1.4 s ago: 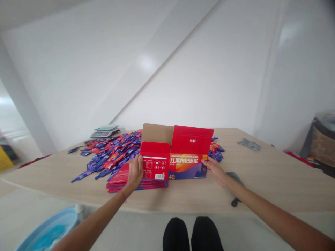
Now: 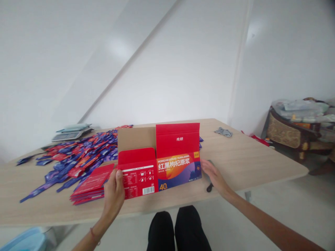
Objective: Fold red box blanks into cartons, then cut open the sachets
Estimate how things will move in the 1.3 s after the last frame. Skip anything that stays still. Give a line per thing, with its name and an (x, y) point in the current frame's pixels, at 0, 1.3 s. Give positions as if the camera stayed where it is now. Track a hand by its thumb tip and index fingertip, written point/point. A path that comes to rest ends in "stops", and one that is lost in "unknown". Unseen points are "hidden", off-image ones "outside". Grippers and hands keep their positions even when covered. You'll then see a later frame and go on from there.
red printed carton blank: (159, 161) (168, 174)
dark grey pouch: (209, 175) (234, 156)
left hand: (120, 172)/(122, 181) (133, 180)/(135, 188)
right hand: (203, 166)/(199, 160) (234, 159)/(235, 153)

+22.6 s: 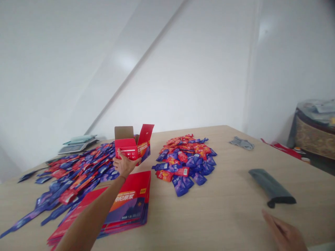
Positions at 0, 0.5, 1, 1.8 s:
red printed carton blank: (133, 146) (140, 147) (127, 141) (156, 137)
left hand: (141, 157)/(118, 150) (143, 159)/(127, 151) (128, 152)/(114, 150) (131, 154)/(134, 147)

